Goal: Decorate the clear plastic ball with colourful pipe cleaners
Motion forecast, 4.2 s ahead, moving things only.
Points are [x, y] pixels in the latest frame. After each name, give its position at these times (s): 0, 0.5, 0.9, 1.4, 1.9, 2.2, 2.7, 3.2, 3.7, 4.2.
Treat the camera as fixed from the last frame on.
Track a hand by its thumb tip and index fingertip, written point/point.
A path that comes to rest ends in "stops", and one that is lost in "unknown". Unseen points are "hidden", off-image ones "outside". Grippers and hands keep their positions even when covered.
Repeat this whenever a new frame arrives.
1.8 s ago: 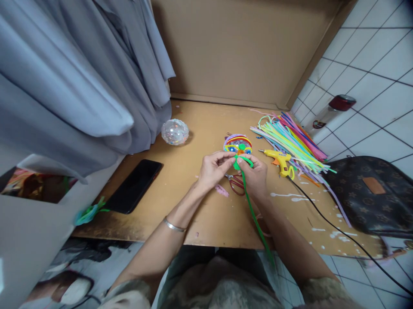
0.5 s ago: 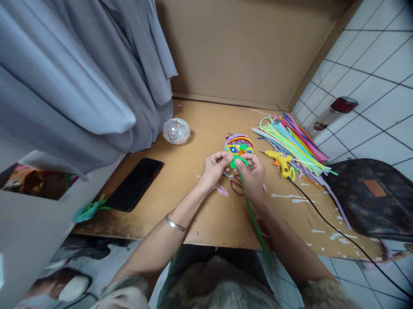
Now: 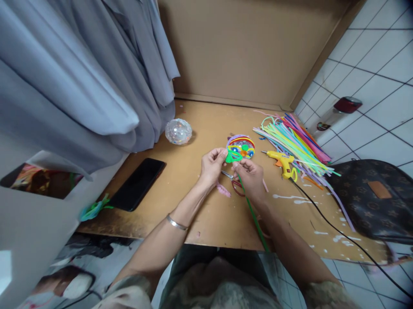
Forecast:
left hand: [231, 149]/[227, 157] [235, 152]/[234, 149] [232, 151]/[232, 148] [232, 152]/[233, 151] [238, 156]/[235, 160] [240, 159]/[235, 163] [239, 156]/[231, 164] [234, 151]/[227, 159] [242, 165]/[235, 168] [245, 170]/[237, 173]
right hand: [232, 162]/[234, 169] [236, 163]/[237, 168] [233, 165]/[234, 167] [233, 164]/[234, 166] [237, 160]/[239, 167] [237, 160]/[239, 166] [236, 160]/[237, 169] [236, 168]/[226, 165] [239, 161]/[238, 161] [241, 158]/[244, 159]

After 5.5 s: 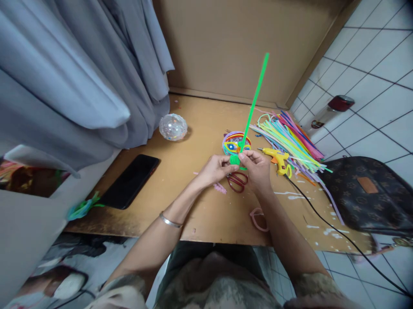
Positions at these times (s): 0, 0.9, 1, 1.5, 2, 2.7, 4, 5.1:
green pipe cleaner: [237, 159] [238, 160] [238, 160] [238, 161] [238, 164] [236, 160] [236, 155] [234, 151]
right hand: [238, 155]/[240, 157] [240, 154]/[239, 159] [240, 154]/[239, 159] [242, 152]/[240, 152] [242, 155]/[235, 148] [240, 161]/[230, 155] [234, 160]/[229, 159] [236, 158]/[236, 165]

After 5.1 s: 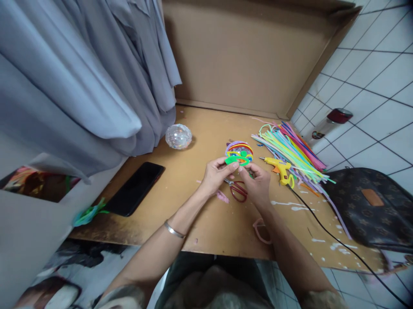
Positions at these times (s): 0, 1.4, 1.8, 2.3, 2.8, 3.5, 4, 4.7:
green pipe cleaner: [237, 160] [241, 175] [242, 176] [241, 171] [238, 165] stops
left hand: [240, 164]/[237, 163] [243, 182]/[240, 182] [245, 183]/[243, 183] [245, 178]/[241, 178] [242, 172]/[237, 172] [244, 167]/[237, 172] [243, 168]/[241, 169] [239, 164]/[238, 163]
right hand: [239, 167]/[238, 174] [246, 162]/[244, 164] [245, 162]/[247, 152] [243, 164]/[239, 164] [244, 166]/[238, 165] [239, 166]/[235, 166] stops

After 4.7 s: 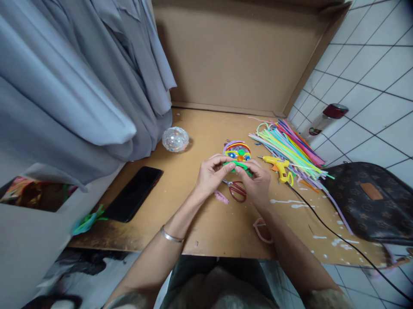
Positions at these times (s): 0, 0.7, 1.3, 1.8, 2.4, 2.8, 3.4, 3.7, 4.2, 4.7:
right hand: [236, 167]/[233, 166] [236, 167]/[233, 165] [235, 168]/[231, 165] [236, 167]/[233, 167] [236, 168]/[233, 168] [237, 169]/[235, 171] stops

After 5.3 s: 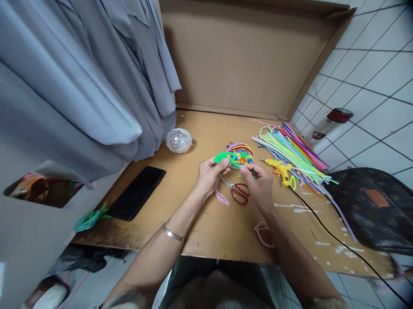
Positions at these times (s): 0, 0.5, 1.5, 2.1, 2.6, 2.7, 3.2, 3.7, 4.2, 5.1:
green pipe cleaner: [226, 158] [223, 158] [243, 179] [237, 169] [234, 164] [234, 164] [236, 165] stops
left hand: [232, 161]/[228, 163] [229, 159]/[225, 161] [247, 187]/[244, 186] [241, 175]/[238, 173] [241, 170]/[234, 172] [241, 169]/[234, 172] [240, 168]/[234, 174] [239, 169]/[237, 172] [238, 166]/[237, 165] [239, 167]/[238, 167]
right hand: [241, 167]/[239, 172] [241, 178]/[236, 170] [247, 163]/[248, 155] [242, 170]/[234, 167] [239, 171]/[232, 168] [238, 170]/[233, 169] [239, 169]/[235, 166] [239, 169]/[236, 165] [238, 169]/[235, 167] [238, 170]/[235, 169]

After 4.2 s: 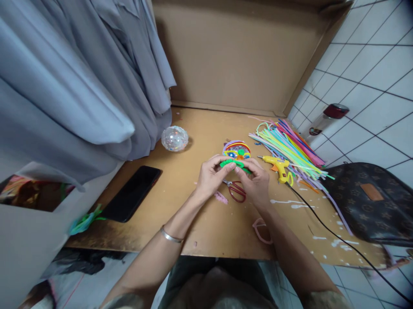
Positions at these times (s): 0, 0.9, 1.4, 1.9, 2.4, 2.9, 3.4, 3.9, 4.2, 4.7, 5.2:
green pipe cleaner: [234, 164] [233, 165] [233, 165] [232, 163] [232, 163] [230, 164] [220, 159] [220, 158] [228, 161] [229, 163] [234, 168]
left hand: [236, 164]/[235, 162] [237, 165]/[235, 165] [237, 165]/[235, 164] [235, 163]/[233, 162] [234, 162]/[232, 161] [238, 166]/[232, 164] [225, 156]/[220, 156] [225, 158]/[220, 157] [235, 163]/[229, 162] [235, 162]/[229, 163] [239, 170]/[237, 169]
right hand: [235, 167]/[232, 165] [235, 167]/[232, 166] [234, 168]/[233, 167] [236, 168]/[233, 166] [238, 167]/[233, 164] [242, 162]/[238, 170] [233, 172]/[227, 173] [236, 171]/[232, 173] [231, 172]/[227, 161] [239, 168]/[231, 165] [238, 167]/[234, 166]

